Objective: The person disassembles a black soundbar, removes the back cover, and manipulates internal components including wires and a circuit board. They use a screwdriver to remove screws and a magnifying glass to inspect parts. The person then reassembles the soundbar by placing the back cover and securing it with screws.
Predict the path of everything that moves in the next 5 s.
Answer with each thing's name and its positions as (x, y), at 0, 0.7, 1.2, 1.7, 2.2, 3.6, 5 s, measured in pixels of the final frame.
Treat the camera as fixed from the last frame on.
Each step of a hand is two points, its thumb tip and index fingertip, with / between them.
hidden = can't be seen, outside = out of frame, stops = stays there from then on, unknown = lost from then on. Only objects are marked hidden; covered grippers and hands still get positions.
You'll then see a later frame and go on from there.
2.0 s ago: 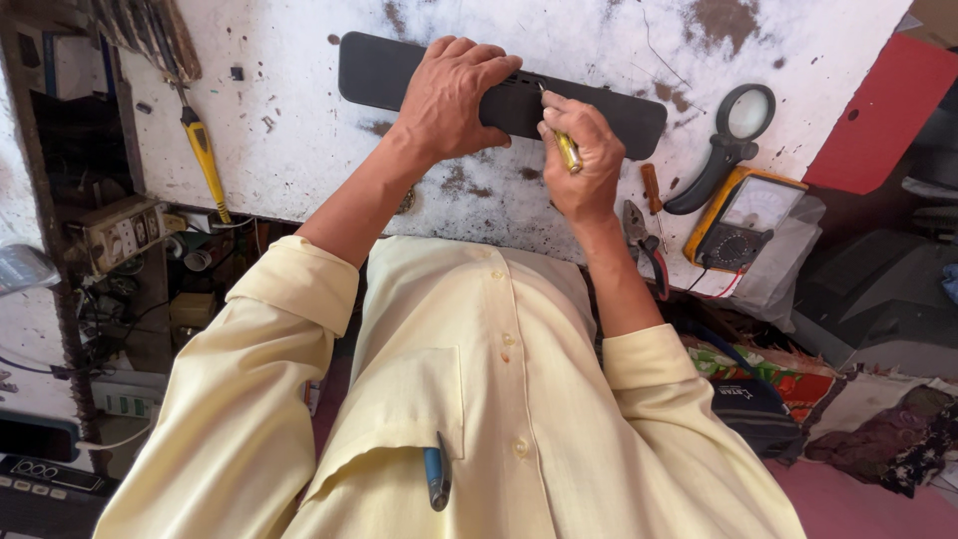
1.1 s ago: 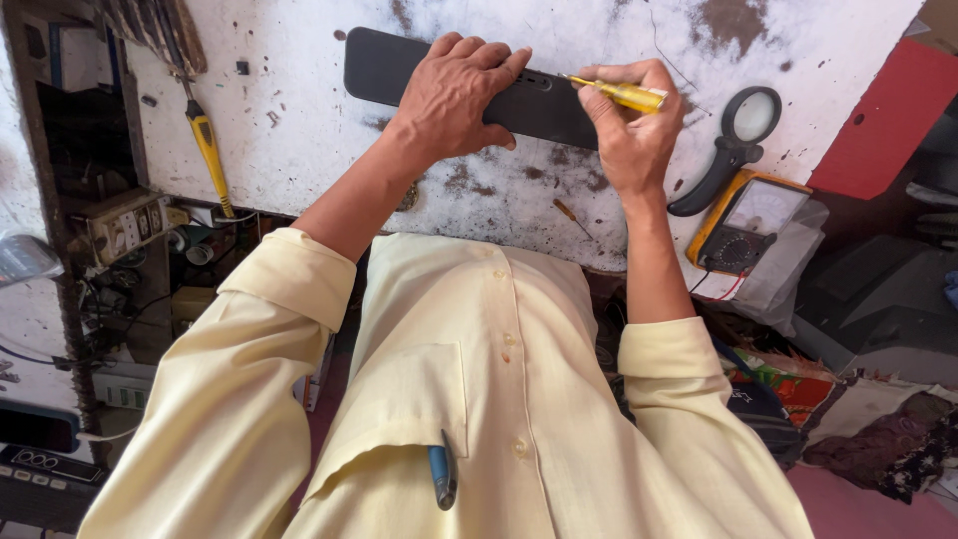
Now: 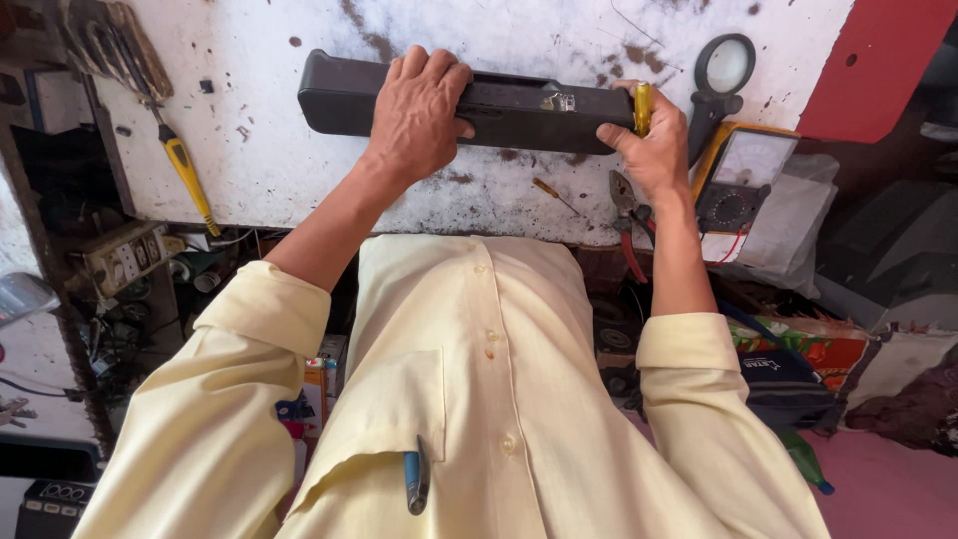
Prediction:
black soundbar body: (469, 108) (471, 104) (467, 102) (466, 101) (463, 107) (479, 85) (482, 87)
yellow-handled screwdriver: (642, 108) (641, 103) (639, 105) (636, 104) (633, 106) (615, 123) (668, 94)
left hand: (469, 131)/(465, 78) (367, 128)/(335, 49) (351, 132)/(315, 58) (338, 133)/(300, 68) (336, 136)/(293, 72) (339, 115)/(318, 57) (364, 105)/(347, 36)
right hand: (592, 131)/(613, 92) (585, 137)/(614, 84) (586, 140)/(609, 94) (571, 139)/(599, 94) (567, 142)/(598, 93) (601, 132)/(626, 69) (627, 105)/(658, 74)

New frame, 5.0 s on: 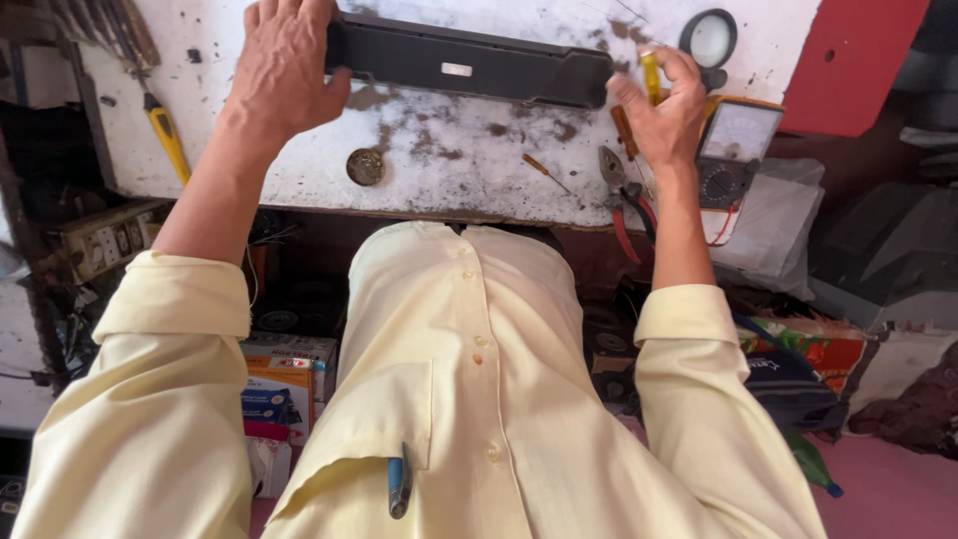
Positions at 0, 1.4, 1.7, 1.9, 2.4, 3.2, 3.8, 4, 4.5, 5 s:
black soundbar body: (467, 69) (441, 48) stops
yellow-handled screwdriver: (651, 78) (576, 142) (555, 116) (543, 123) stops
orange-handled screwdriver: (624, 132) (624, 132) (624, 132) (624, 132) (618, 106) (686, 95) (646, 101) (640, 121) (660, 136) (675, 146)
right hand: (610, 81)/(640, 51) (581, 154)/(583, 129) (573, 138)/(575, 121) (578, 151)/(584, 141) (606, 137)/(611, 124) (693, 76)/(692, 75) (621, 105)/(682, 72) (608, 123)/(689, 93) (631, 132)/(708, 110) (643, 140)/(725, 121)

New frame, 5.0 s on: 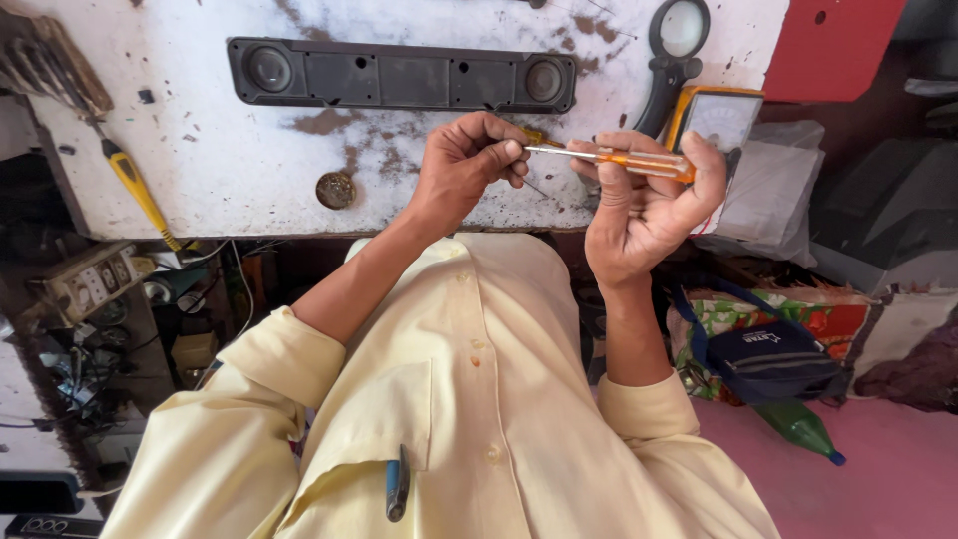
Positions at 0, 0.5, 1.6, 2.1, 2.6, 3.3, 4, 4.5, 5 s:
black soundbar body: (401, 76) (401, 76) (388, 79) (396, 86) (390, 88) (383, 96) (391, 99) (379, 113) (379, 113)
orange-handled screwdriver: (647, 162) (672, 106) (706, 69) (703, 115) (676, 120) (640, 85) (620, 86) (572, 97) (581, 98)
left hand: (514, 143)/(520, 142) (525, 121)/(516, 98) (530, 74)/(546, 67) (550, 64)/(549, 62) (534, 84)/(541, 86) (431, 133)/(393, 76) (342, 132)/(278, 53) (191, 185)/(164, 177) (182, 173)/(171, 166)
right hand: (610, 163)/(688, 141) (643, 102)/(704, 83) (676, 74)/(748, 45) (679, 112)/(745, 90) (651, 117)/(712, 97) (614, 93)/(665, 55) (596, 88)/(640, 53) (588, 76)/(591, 54) (592, 80)/(609, 97)

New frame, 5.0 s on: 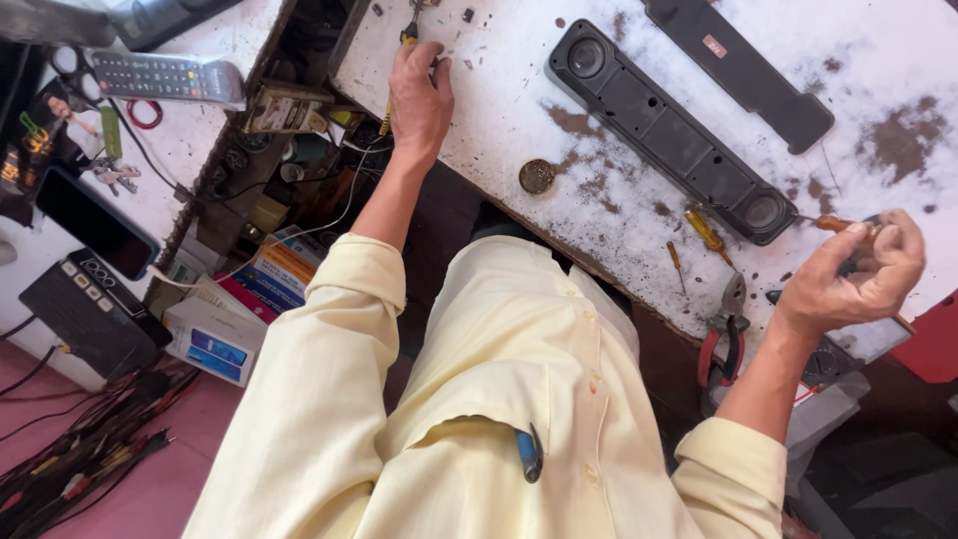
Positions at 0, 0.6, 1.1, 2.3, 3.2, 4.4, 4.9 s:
left hand: (443, 58)/(439, 47) (460, 43)/(457, 45) (535, 48)/(536, 50) (550, 54)/(554, 45) (552, 49)/(561, 25) (548, 48)/(570, 11) (542, 44)/(556, 28)
right hand: (866, 218)/(869, 240) (882, 224)/(884, 265) (874, 205)/(874, 244) (872, 215)/(874, 243) (865, 210)/(864, 246) (862, 210)/(868, 236) (852, 204)/(866, 247)

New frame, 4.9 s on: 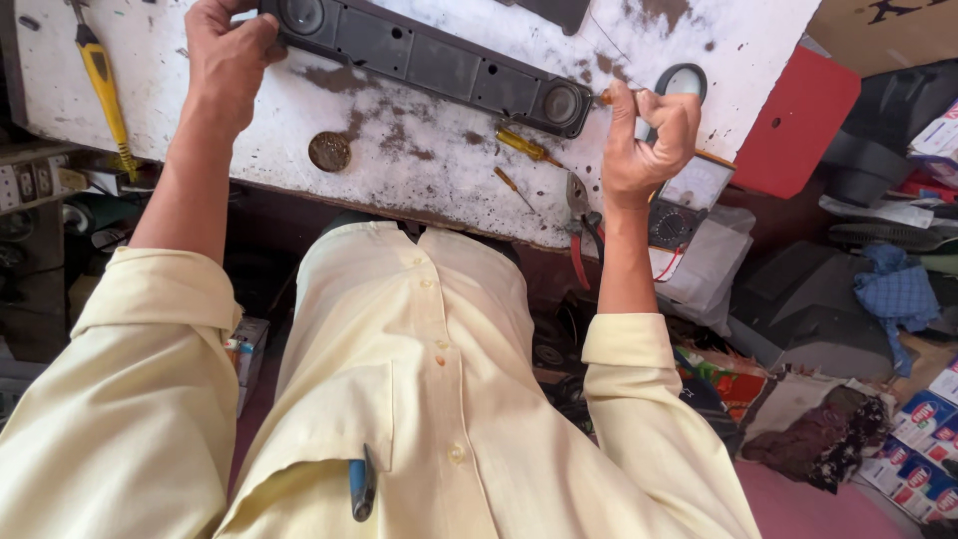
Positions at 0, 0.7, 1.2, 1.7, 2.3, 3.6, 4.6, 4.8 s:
orange-handled screwdriver: (609, 97) (615, 103) (608, 103) (609, 107) (634, 99) (663, 79) stops
small thin amber screwdriver: (510, 184) (510, 184) (510, 184) (510, 184) (510, 184) (520, 187) (619, 104) (610, 102)
left hand: (273, 21)/outside (275, 19)/outside (271, 17)/outside (272, 24)/outside (501, 118)/(515, 57) unknown
right hand: (615, 88)/(641, 125) (620, 94)/(635, 118) (614, 88)/(635, 121) (617, 95)/(636, 122) (610, 101)/(655, 81) (509, 200)/(517, 186) (608, 107)/(618, 94) (597, 105)/(605, 100)

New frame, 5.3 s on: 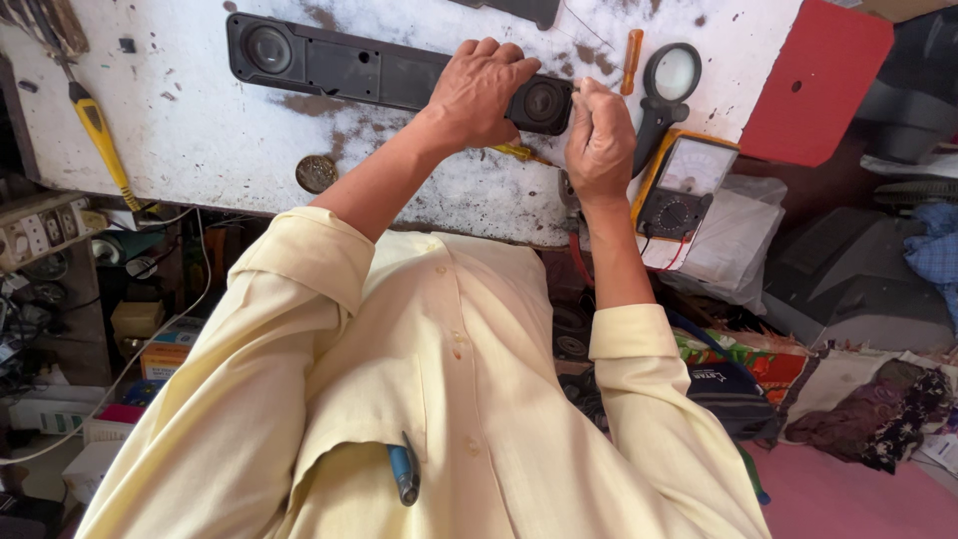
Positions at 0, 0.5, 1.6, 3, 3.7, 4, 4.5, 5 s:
black soundbar body: (400, 75) (394, 76) (386, 79) (386, 83) (368, 80) (352, 71) stops
small thin amber screwdriver: (581, 91) (580, 90) (566, 87) (556, 123) (544, 93) (535, 83) (533, 92) (488, 88)
left hand: (506, 132)/(532, 61) (502, 135)/(527, 61) (499, 140)/(521, 62) (486, 140)/(505, 59) (475, 136)/(495, 56) (470, 136)/(490, 51) (471, 134)/(491, 59) (402, 131)/(378, 62)
right hand: (579, 95)/(584, 86) (570, 82)/(580, 93) (555, 78)/(571, 100) (542, 83)/(553, 98) (531, 76)/(543, 95) (526, 81)/(538, 95) (531, 78)/(543, 101) (524, 83)/(536, 78)

